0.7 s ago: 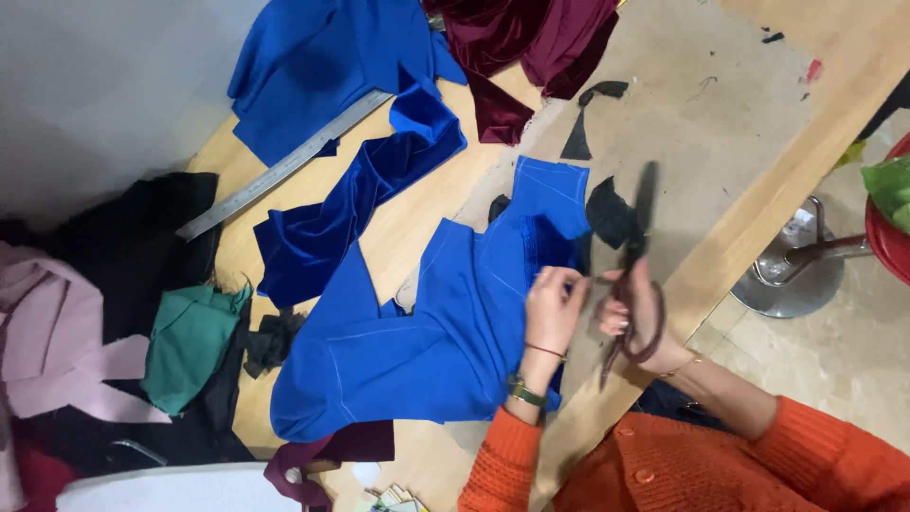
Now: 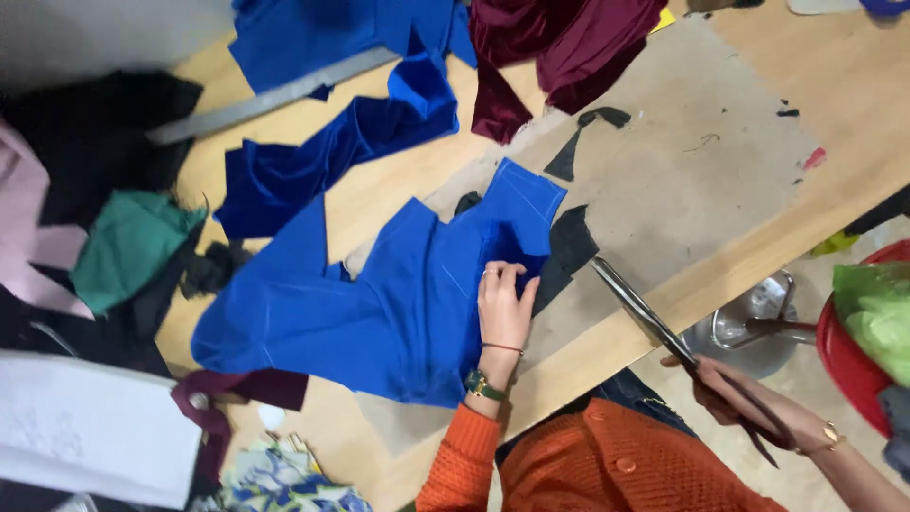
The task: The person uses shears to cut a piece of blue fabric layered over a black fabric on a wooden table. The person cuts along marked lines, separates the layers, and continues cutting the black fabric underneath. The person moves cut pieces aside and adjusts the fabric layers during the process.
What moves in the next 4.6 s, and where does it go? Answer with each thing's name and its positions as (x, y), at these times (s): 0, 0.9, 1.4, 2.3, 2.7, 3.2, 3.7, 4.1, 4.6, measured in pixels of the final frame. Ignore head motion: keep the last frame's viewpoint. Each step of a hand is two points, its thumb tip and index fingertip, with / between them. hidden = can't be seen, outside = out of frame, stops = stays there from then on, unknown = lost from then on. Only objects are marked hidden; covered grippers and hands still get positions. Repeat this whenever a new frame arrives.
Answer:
large tailor's shears: (685, 356) (737, 348) (674, 373) (664, 371) (642, 357) (628, 360) (620, 367) (595, 352) (557, 341)
blue fabric with chalk lines: (395, 306) (372, 312) (358, 316) (356, 304) stops
black fabric layer: (555, 277) (555, 277) (555, 277) (527, 260) (514, 255) (511, 253) (512, 250) (511, 241) (508, 234)
left hand: (535, 278)/(523, 271) (472, 257)/(474, 258) (485, 277)/(473, 263) (517, 233)/(513, 209) (529, 328)/(525, 311) (549, 336)/(543, 311) (551, 328)/(541, 294) (547, 325)/(536, 286) (520, 311)/(514, 275)
right hand: (700, 367)/(671, 379) (750, 367)/(734, 360) (690, 392)/(666, 391) (659, 395)/(648, 364) (638, 375)/(631, 348) (623, 374)/(613, 353) (612, 374)/(598, 369) (592, 357)/(578, 369) (551, 335)/(535, 360)

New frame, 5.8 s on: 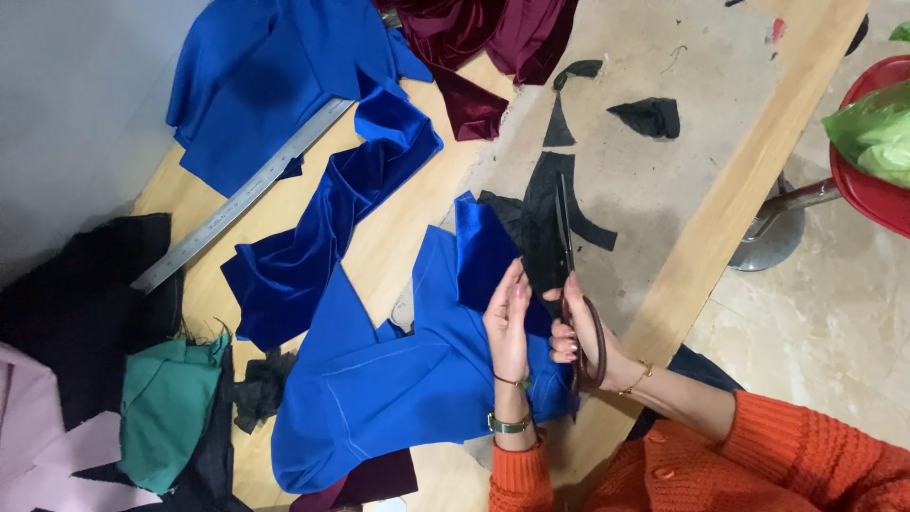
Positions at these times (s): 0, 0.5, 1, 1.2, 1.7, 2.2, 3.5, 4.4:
large tailor's shears: (572, 273) (554, 266) (588, 230) (681, 207) (737, 199) (720, 115) (691, 140) (676, 136)
left hand: (519, 287)/(515, 260) (492, 290)/(492, 266) (504, 286)/(499, 265) (522, 280)/(516, 264) (653, 261)/(623, 239) (578, 220)/(558, 226) stops
right hand: (569, 274)/(544, 298) (561, 250)/(529, 275) (607, 224)/(566, 249) (682, 228)/(653, 219) (775, 239)/(756, 175) (763, 134)/(705, 102) (737, 140)/(681, 115) (716, 136)/(659, 118)

